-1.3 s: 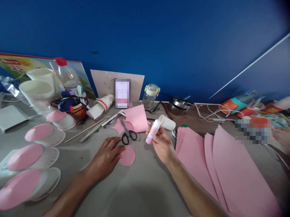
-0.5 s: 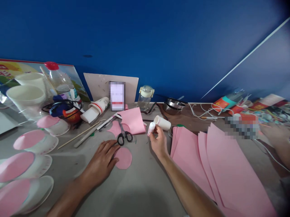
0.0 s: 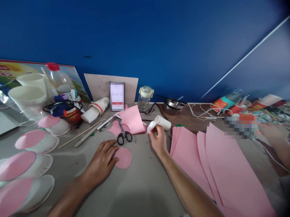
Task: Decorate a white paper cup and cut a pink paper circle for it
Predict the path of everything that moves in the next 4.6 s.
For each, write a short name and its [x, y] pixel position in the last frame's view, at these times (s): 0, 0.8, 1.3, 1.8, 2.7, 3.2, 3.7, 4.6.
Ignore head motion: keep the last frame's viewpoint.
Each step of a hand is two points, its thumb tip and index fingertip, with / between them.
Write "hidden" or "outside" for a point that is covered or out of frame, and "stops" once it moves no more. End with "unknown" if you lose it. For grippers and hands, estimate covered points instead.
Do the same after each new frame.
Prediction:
pink paper circle with a slit: [123, 158] [122, 159] [122, 154] [122, 151] [121, 154] [121, 152] [119, 155] [124, 153]
left hand: [116, 156]/[119, 150] [113, 151]/[113, 156] [114, 148]/[113, 150] [120, 152]/[118, 157] [125, 153]/[121, 155] [125, 155]/[123, 153] [125, 153]/[121, 160] [126, 156]/[122, 162]
right hand: [151, 131]/[152, 126] [137, 148]/[133, 145] [132, 152]/[130, 158] [132, 149]/[128, 154] [129, 156]/[124, 157] [126, 158]/[126, 162] [124, 159]/[123, 161] [127, 154]/[129, 160]

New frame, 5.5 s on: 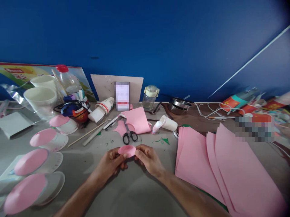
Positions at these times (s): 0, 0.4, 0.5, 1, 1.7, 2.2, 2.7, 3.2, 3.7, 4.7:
left hand: [130, 152]/[128, 157] [130, 152]/[128, 158] [130, 152]/[128, 159] [131, 154]/[126, 161] [129, 155]/[125, 163] [130, 154]/[126, 162] [130, 153]/[126, 160] stops
right hand: [134, 150]/[133, 156] [133, 151]/[136, 160] [134, 150]/[138, 160] [135, 152]/[133, 156] [136, 152]/[136, 159] [135, 150]/[137, 159] [131, 156]/[131, 159] [131, 156]/[129, 156] [134, 152]/[132, 157] [134, 159]/[132, 154]

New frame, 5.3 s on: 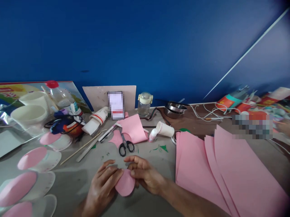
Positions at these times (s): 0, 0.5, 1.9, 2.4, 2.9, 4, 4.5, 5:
pink paper circle with a slit: [125, 182] [126, 163] [127, 175] [127, 174] [127, 171] [124, 169] stops
left hand: [116, 177]/[125, 173] [123, 169]/[126, 161] [125, 168]/[121, 175] [124, 169]/[122, 173] [124, 168]/[123, 172] [121, 164]/[120, 169] stops
right hand: [130, 173]/[125, 162] [131, 164]/[132, 149] [128, 165]/[128, 173] [125, 168]/[130, 174] [128, 167]/[132, 171] [126, 170]/[131, 169] [126, 168]/[131, 174] [128, 166]/[131, 170]

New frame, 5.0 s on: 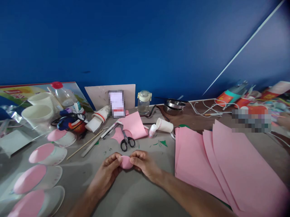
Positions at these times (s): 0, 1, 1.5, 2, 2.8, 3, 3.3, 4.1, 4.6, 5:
right hand: [129, 158]/[132, 162] [127, 158]/[133, 164] [134, 152]/[130, 162] [131, 155]/[136, 160] [133, 154]/[134, 156] [131, 160]/[134, 161] [130, 162]/[132, 162] [133, 160]/[129, 163] [134, 158]/[130, 160] [134, 158]/[130, 159]

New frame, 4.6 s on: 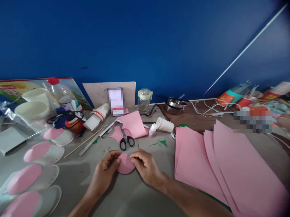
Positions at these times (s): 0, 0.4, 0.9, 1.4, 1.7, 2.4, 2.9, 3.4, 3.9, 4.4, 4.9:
pink and white glue stick: [153, 130] [153, 130] [153, 130] [153, 130] [153, 129] [158, 132] [143, 137] [147, 139] [139, 148] [136, 154] [136, 157]
left hand: [120, 157]/[121, 154] [122, 158]/[123, 154] [119, 157]/[120, 153] [122, 161]/[125, 158] [120, 161]/[125, 157] [118, 161]/[123, 154] [120, 162]/[125, 156] [135, 184]/[138, 177] [135, 190]/[140, 176] [137, 200]/[146, 182] [138, 199]/[146, 181]
right hand: [133, 158]/[128, 160] [133, 158]/[129, 159] [132, 163]/[129, 153] [149, 139]/[148, 144] [152, 136]/[154, 140] [152, 134]/[152, 132] [147, 143]/[147, 137] [150, 138]/[150, 136] [140, 149]/[140, 144] [138, 158]/[136, 152] [137, 162]/[135, 157]

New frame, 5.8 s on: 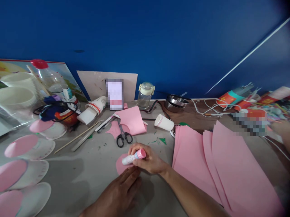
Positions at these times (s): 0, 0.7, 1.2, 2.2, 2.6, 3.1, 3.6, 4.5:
pink and white glue stick: [134, 157] [138, 150] [138, 151] [140, 149] [139, 150] [134, 157] [138, 149] [134, 155]
right hand: [133, 162]/[133, 158] [138, 152]/[137, 149] [137, 153]/[136, 151] [138, 152]/[137, 149] [137, 153]/[136, 149] [135, 157]/[133, 153] [136, 152]/[135, 149] [135, 155]/[134, 151]

